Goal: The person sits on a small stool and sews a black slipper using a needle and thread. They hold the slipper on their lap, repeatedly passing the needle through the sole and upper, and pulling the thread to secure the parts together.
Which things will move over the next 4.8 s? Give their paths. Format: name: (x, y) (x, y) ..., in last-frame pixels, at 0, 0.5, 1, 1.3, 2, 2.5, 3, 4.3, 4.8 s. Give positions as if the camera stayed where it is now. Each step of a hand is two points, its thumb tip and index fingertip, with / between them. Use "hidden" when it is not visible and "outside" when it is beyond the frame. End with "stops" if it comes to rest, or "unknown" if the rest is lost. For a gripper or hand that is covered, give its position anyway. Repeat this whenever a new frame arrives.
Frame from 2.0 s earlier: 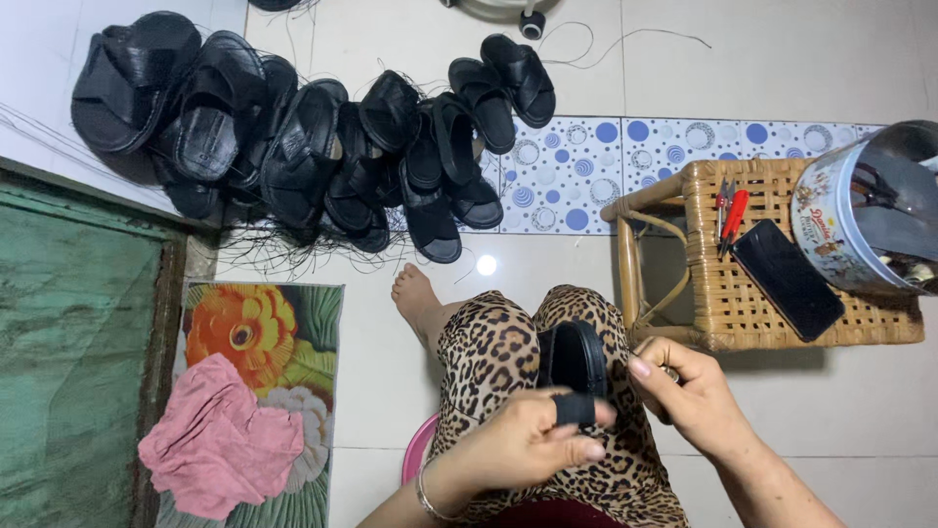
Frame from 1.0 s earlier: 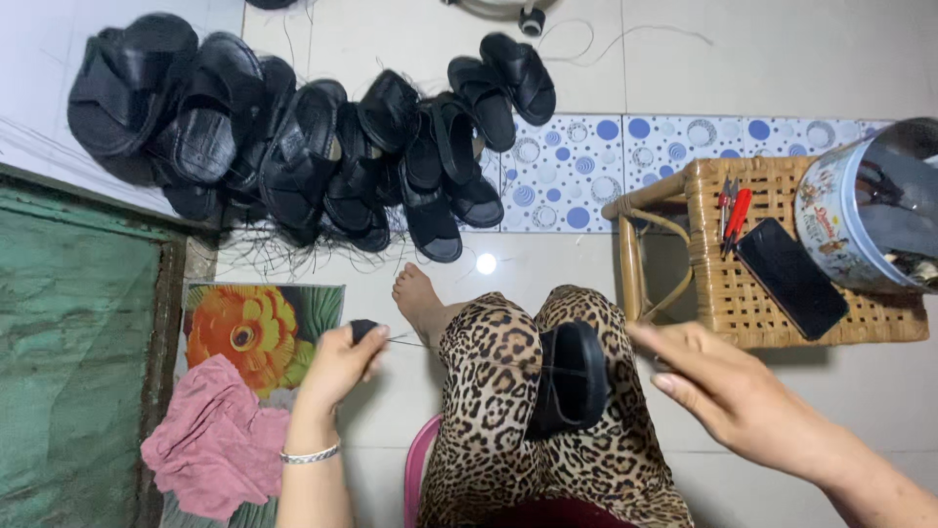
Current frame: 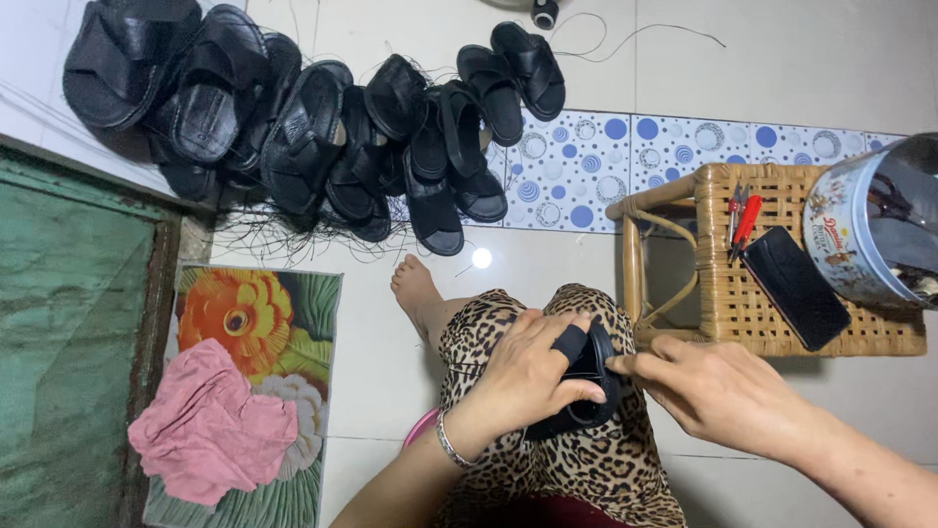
sewing awl with wooden handle: (642, 370) (617, 369) (618, 368) (620, 372) (693, 381) (679, 438) hidden (654, 404) (680, 366)
black sewing thread: (580, 375) (597, 373) (592, 372) (583, 376) (634, 380) (626, 395) (584, 381) (657, 324) (503, 361)
left hand: (605, 400)/(591, 317) (593, 391)/(566, 370) (581, 395)/(568, 410) (582, 378)/(588, 370) (582, 360)/(590, 320) (571, 363)/(575, 351) (553, 373)/(571, 363) (591, 377)/(555, 405) (452, 350)/(449, 362)
right hand: (642, 383)/(617, 365) (620, 382)/(617, 356) (624, 387)/(620, 358) (625, 392)/(622, 359) (681, 390)/(656, 367) (646, 400)/(658, 423) (614, 378)/(617, 386) (643, 324)/(647, 362) (622, 368)/(611, 320)

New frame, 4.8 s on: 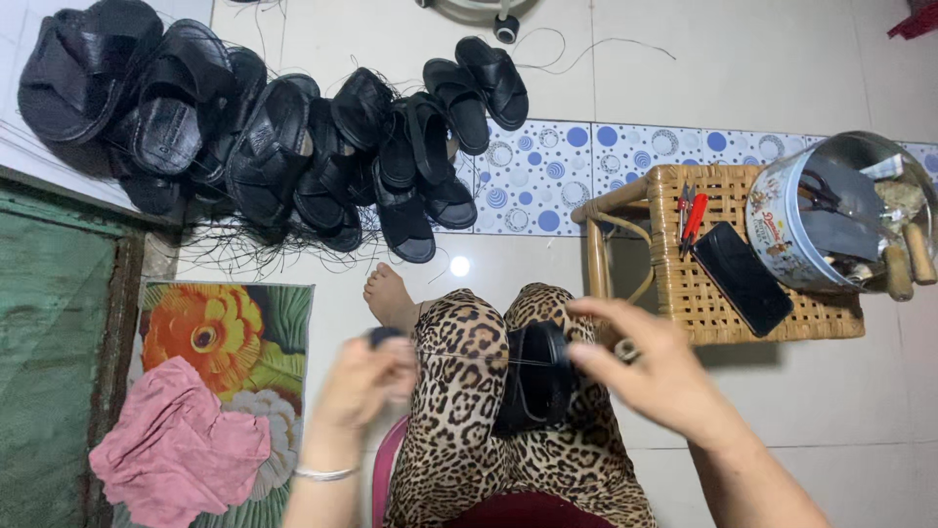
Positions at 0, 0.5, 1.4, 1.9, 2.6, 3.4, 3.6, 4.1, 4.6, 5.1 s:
black slipper: (535, 378) (535, 375) (544, 376) (558, 366) (545, 361) (548, 364) (551, 370) (541, 374) stops
sewing awl with wooden handle: (626, 351) (600, 401) (618, 391) (630, 385) (585, 376) (684, 405) (655, 397) (634, 425) (634, 412) (633, 422)
black sewing thread: (469, 359) (554, 395) hidden hidden (446, 388) (595, 386) (595, 391) (586, 392) (583, 383) (584, 391)
left hand: (419, 350)/(416, 363) (527, 406)/(514, 365) (555, 413)/(542, 330) (568, 405)/(554, 325) (553, 396)/(535, 396) (539, 374)/(549, 353) (545, 374)/(547, 335) (534, 372)/(520, 376) (523, 356)/(497, 378) (528, 357)/(503, 386)
right hand: (573, 355)/(563, 312) (578, 384)/(585, 341) (611, 412)/(578, 380) (629, 403)/(591, 374) (584, 390)/(588, 368) (685, 430)/(646, 378) (635, 392)/(624, 386) (618, 389)/(608, 401) (598, 409)/(599, 382) (605, 403)/(602, 414)

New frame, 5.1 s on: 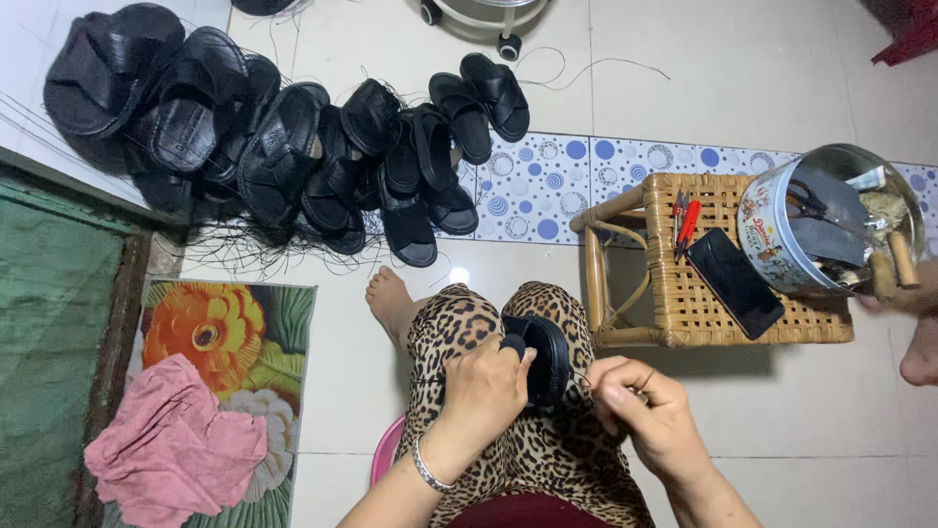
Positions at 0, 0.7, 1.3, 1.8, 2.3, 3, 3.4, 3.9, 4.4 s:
sewing awl with wooden handle: (630, 408) (585, 410) (724, 385) (829, 367) (759, 363) (626, 355) (596, 377) (611, 373) (594, 366)
black sewing thread: (583, 380) (552, 385) (534, 385) (753, 325) (566, 389) (560, 360) (444, 360) hidden hidden
left hand: (529, 349)/(504, 376) (508, 350)/(487, 380) (520, 379)/(525, 381) (356, 335)/(353, 328) (533, 379)/(537, 353) (525, 388)/(518, 391) (350, 337)/(346, 343) (563, 378)/(545, 323) (569, 375)/(548, 324)
right hand: (603, 389)/(601, 401) (590, 407)/(564, 391) (547, 397)/(548, 384) (883, 317)/(887, 311) (576, 395)/(564, 389) (593, 360)/(580, 329) (603, 402)/(572, 363) (616, 394)/(580, 363) (600, 381)/(581, 365)

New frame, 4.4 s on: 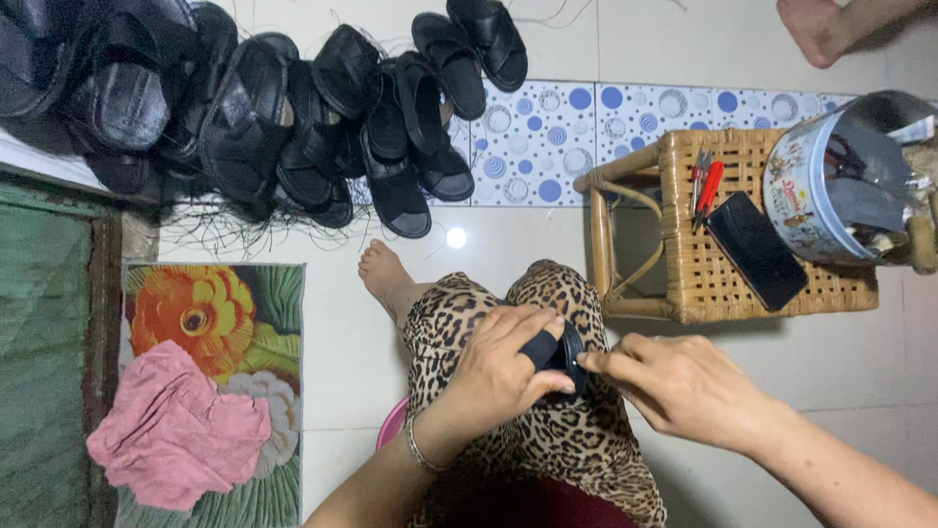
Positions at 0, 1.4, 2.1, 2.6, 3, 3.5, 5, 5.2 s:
black slipper: (563, 362) (549, 364) (546, 373) (538, 363) stops
sewing awl with wooden handle: (604, 365) (659, 399) (640, 392) (634, 398) (630, 402) (624, 407) (675, 397) (638, 395)
black sewing thread: hidden (585, 387) (580, 377) (615, 358) (611, 353) (585, 352) (452, 380) (545, 388)
left hand: (578, 386)/(553, 325) (536, 365)/(539, 331) (525, 365)/(530, 348) (458, 360)/(462, 344) (525, 394)/(509, 425) (545, 372)/(512, 397) (383, 368)/(370, 367) (506, 388)/(487, 342)
right hand: (611, 382)/(590, 364) (627, 405)/(629, 420) (595, 401)/(587, 393) (703, 319)/(695, 331) (688, 309)/(694, 280) (606, 340)/(605, 378) (656, 382)/(655, 310) (628, 420)/(597, 375)

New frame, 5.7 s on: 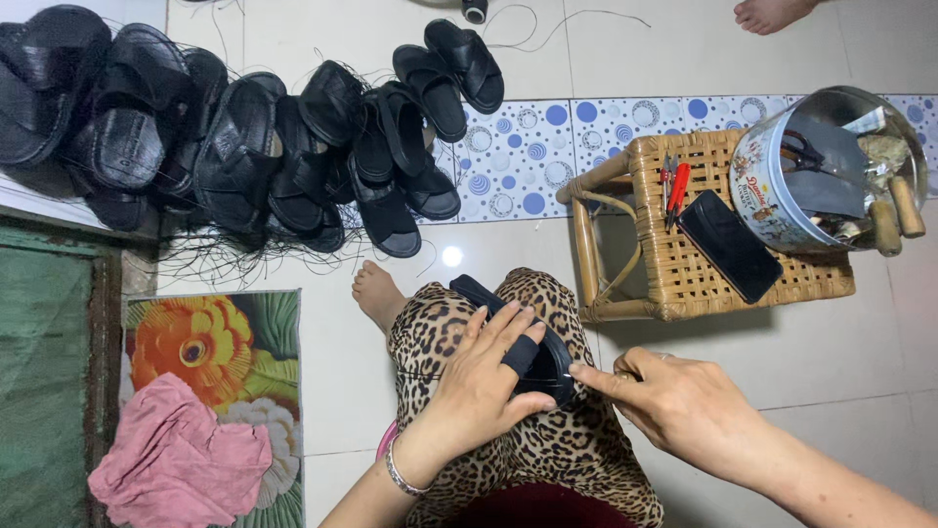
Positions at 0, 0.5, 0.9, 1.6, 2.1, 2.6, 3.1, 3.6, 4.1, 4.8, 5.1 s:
black slipper: (536, 349) (531, 342) (533, 344) (529, 342) (526, 345) (518, 343) (518, 343) (515, 341) stops
sewing awl with wooden handle: (621, 377) (609, 373) (572, 369) (578, 376) (646, 414) (631, 406) (615, 399) (599, 391) (601, 361) (601, 367) (605, 368)
black sewing thread: hidden hidden hidden (551, 382) (591, 376) (547, 377) (592, 358) (561, 367) (546, 364) hidden hidden
left hand: (555, 403)/(540, 330) (562, 394)/(542, 328) (557, 394)/(541, 319) (545, 395)/(552, 364) (537, 371)/(499, 401) (502, 371)/(509, 381) (481, 379)/(479, 378) (532, 376)/(504, 399) (515, 393)/(499, 403) (545, 393)/(516, 324) (558, 393)/(527, 329)
right hand: (620, 397)/(577, 371) (632, 384)/(573, 368) (598, 388)/(571, 362) (602, 394)/(576, 367) (611, 384)/(613, 405) (580, 368)/(575, 373) (666, 307)/(666, 280) (594, 348)/(578, 382) (572, 377)/(548, 347) (609, 387)/(563, 359) (613, 387)/(570, 362)

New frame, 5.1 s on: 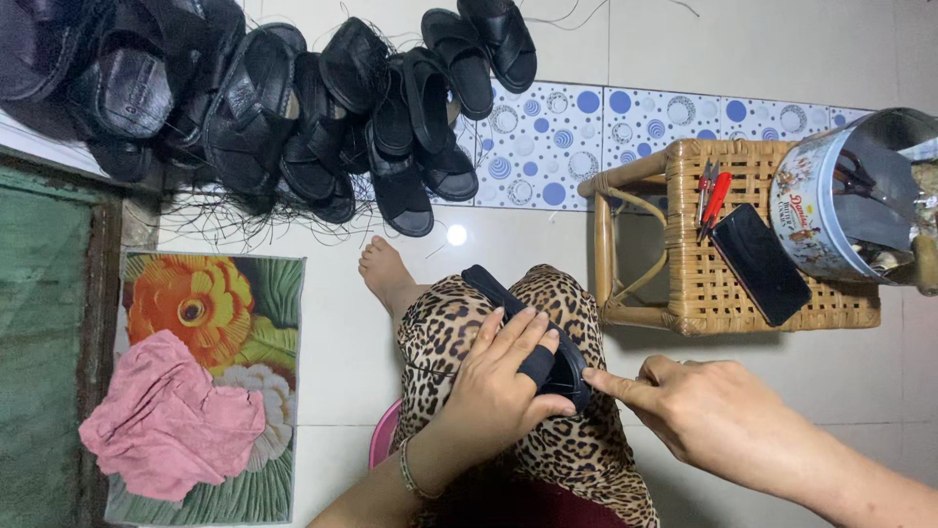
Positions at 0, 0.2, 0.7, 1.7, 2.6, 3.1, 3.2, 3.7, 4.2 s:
black slipper: (545, 349) (537, 348) (540, 350) (549, 364) (544, 373) (544, 373) (544, 373) (544, 373) (540, 355)
sewing awl with wooden handle: (627, 386) (605, 380) (591, 372) (678, 402) (674, 380) (669, 373) (668, 372) (664, 365) (630, 397)
black sewing thread: hidden hidden (555, 383) (620, 398) (624, 402) (555, 396) (606, 374) (615, 391) (582, 372)
left hand: (580, 412)/(551, 338) (577, 408)/(548, 338) (546, 400)/(535, 403) (553, 380)/(562, 365) (526, 383)/(530, 360) (544, 407)/(565, 394) (497, 384)/(517, 383) (537, 414)/(526, 407) (546, 377)/(514, 402)
right hand: (634, 407)/(590, 374) (607, 401)/(584, 375) (604, 386)/(605, 371) (692, 429)/(641, 380) (625, 375)/(632, 352) (576, 392)/(570, 376) (667, 347)/(661, 354) (630, 347)/(624, 313) (631, 347)/(617, 385)

